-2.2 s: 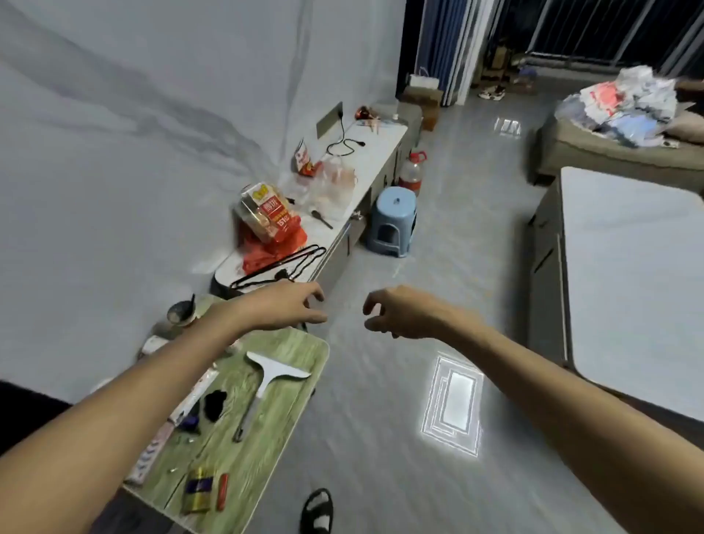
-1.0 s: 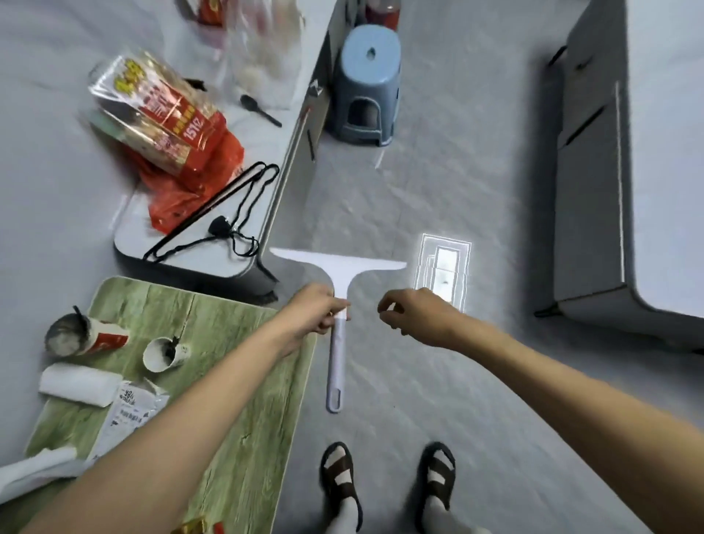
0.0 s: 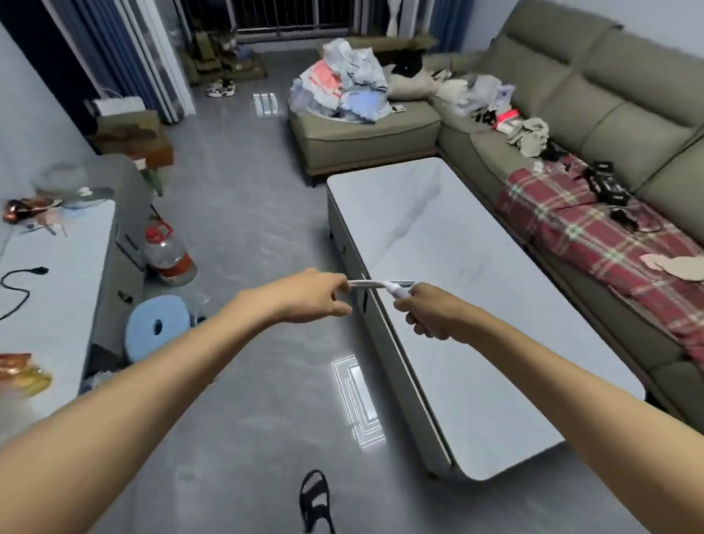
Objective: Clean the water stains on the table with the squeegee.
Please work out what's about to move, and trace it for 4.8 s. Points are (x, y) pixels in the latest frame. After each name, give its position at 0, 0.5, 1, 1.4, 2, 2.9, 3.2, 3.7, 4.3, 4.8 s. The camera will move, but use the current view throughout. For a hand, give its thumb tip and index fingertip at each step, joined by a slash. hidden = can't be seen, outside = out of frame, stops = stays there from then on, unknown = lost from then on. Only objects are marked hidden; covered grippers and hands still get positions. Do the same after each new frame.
white plastic squeegee: (393, 288) (396, 199) (406, 131) (425, 137) (441, 151) (451, 170) (428, 186) (429, 158) (425, 161) (396, 186)
left hand: (348, 307)/(347, 294) (347, 177)/(345, 176) (365, 115)/(365, 115) (377, 124)/(381, 124) (391, 174)/(389, 167) (385, 176)/(387, 171) (384, 176)/(387, 171) (384, 176)/(388, 170) (372, 164)/(373, 163) (364, 159)/(358, 165)
right hand: (393, 293)/(402, 309) (399, 195)/(401, 206) (407, 128)/(405, 131) (423, 128)/(426, 131) (437, 151)/(438, 153) (446, 166)/(444, 166) (423, 175)/(427, 175) (424, 160)/(428, 161) (419, 159)/(422, 161) (401, 177)/(402, 173)

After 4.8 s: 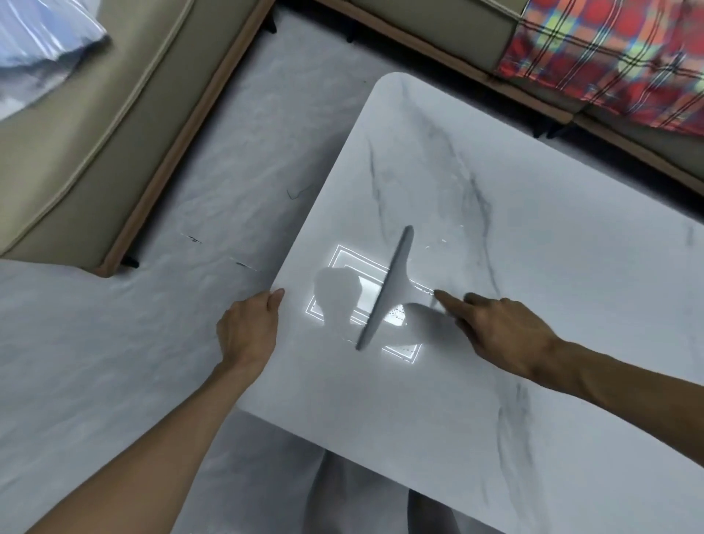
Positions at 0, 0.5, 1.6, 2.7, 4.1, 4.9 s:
white plastic squeegee: (416, 294) (296, 323) (369, 363) (301, 433) (404, 450) (454, 473)
left hand: (272, 289)/(269, 315) (247, 344)/(242, 316) (233, 389)/(229, 358) (243, 420)/(237, 403) (307, 426)/(303, 405) (350, 414)/(349, 427)
right hand: (460, 319)/(436, 288) (339, 325)/(315, 311) (410, 362)/(378, 346) (332, 428)/(310, 413) (437, 461)/(433, 443) (485, 475)/(471, 452)

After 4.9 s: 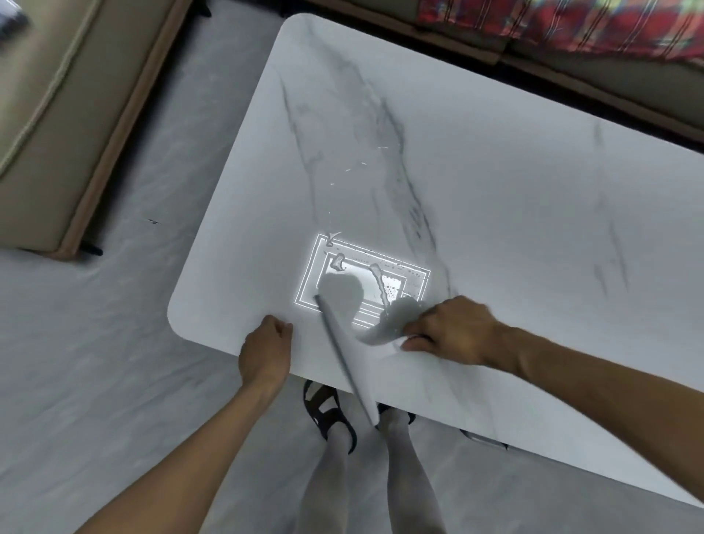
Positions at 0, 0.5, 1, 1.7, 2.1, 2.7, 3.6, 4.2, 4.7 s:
white plastic squeegee: (374, 352) (450, 316) (311, 369) (339, 293) (280, 280) (403, 146) (442, 166) (451, 134) (460, 56)
left hand: (281, 321)/(283, 335) (302, 341)/(306, 347) (249, 340)/(253, 331) (235, 301)/(240, 311) (208, 306)/(201, 291) (332, 245)/(287, 197) stops
right hand: (398, 344)/(393, 336) (476, 303)/(467, 295) (334, 350)/(336, 346) (368, 279)/(365, 276) (302, 263)/(302, 265) (436, 136)/(433, 146) (479, 163)/(458, 149) (485, 158)/(475, 143) (474, 76)/(472, 65)

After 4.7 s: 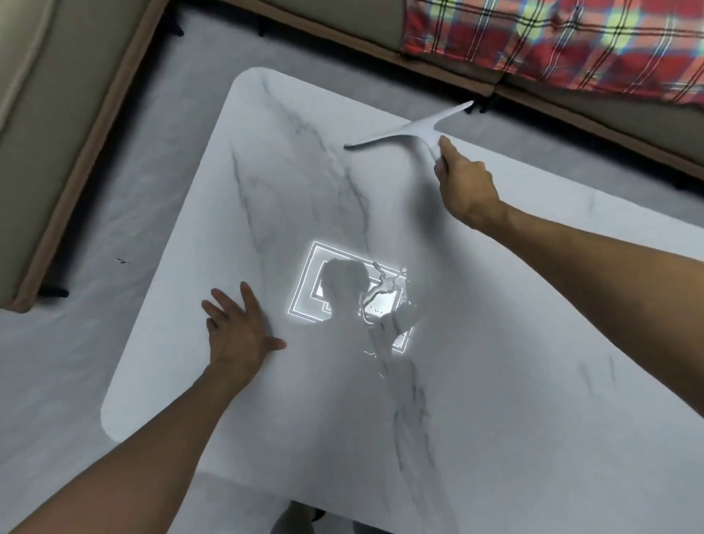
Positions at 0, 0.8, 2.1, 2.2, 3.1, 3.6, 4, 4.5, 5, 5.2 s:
white plastic squeegee: (428, 135) (516, 161) (501, 336) (507, 312) (431, 328) (477, 393) (293, 453) (490, 417) (376, 481) (463, 472)
left hand: (286, 338)/(238, 284) (348, 339)/(325, 267) (335, 333)/(324, 272) (324, 328)/(313, 276) (290, 344)/(285, 301) (282, 410)/(290, 373) (245, 428)/(246, 392) (294, 434)/(294, 394) (288, 468)/(292, 426) (297, 466)/(294, 417)
right hand: (442, 160)/(442, 142) (528, 187)/(524, 187) (545, 368)/(525, 335) (548, 347)/(532, 315) (481, 362)/(459, 332) (527, 420)/(505, 385) (327, 450)/(309, 428) (528, 438)/(506, 408) (411, 487)/(388, 465) (507, 483)/(484, 458)

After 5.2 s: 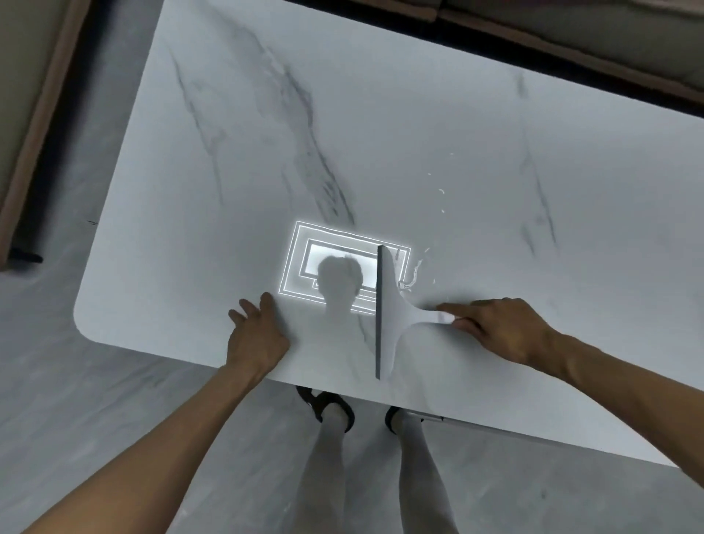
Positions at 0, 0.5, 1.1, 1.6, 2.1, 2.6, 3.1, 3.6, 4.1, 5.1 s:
white plastic squeegee: (418, 316) (272, 355) (487, 309) (264, 354) (337, 310) (456, 325) (478, 355) (470, 400) (577, 315) (516, 282)
left hand: (267, 337)/(262, 299) (227, 337)/(229, 322) (343, 350)/(338, 318) (207, 342)/(198, 330) (255, 339)/(249, 313) (346, 311)/(351, 333) (380, 344)/(371, 322) (401, 332)/(375, 310) (405, 328)/(377, 303) (342, 311)/(345, 332)
right hand: (456, 315)/(436, 302) (306, 353)/(295, 340) (533, 309)/(517, 300) (296, 344)/(281, 333) (385, 307)/(363, 296) (504, 332)/(479, 310) (519, 347)/(495, 335) (501, 392)/(480, 386) (608, 303)/(581, 297) (559, 274)/(537, 269)

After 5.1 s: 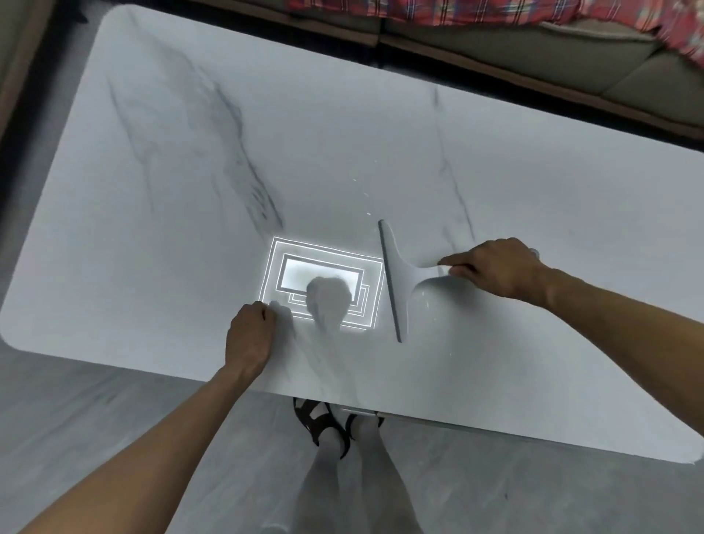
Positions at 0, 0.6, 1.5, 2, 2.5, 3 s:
white plastic squeegee: (421, 274) (263, 371) (411, 69) (440, 134) (471, 89) (462, 115)
left hand: (260, 308)/(265, 329) (185, 333)/(195, 350) (356, 240)/(306, 186) (358, 234)/(305, 181) stops
right hand: (454, 265)/(440, 262) (290, 348)/(279, 345) (432, 83)/(424, 86) (468, 155)/(459, 138) (475, 109)/(464, 114) (467, 133)/(466, 115)

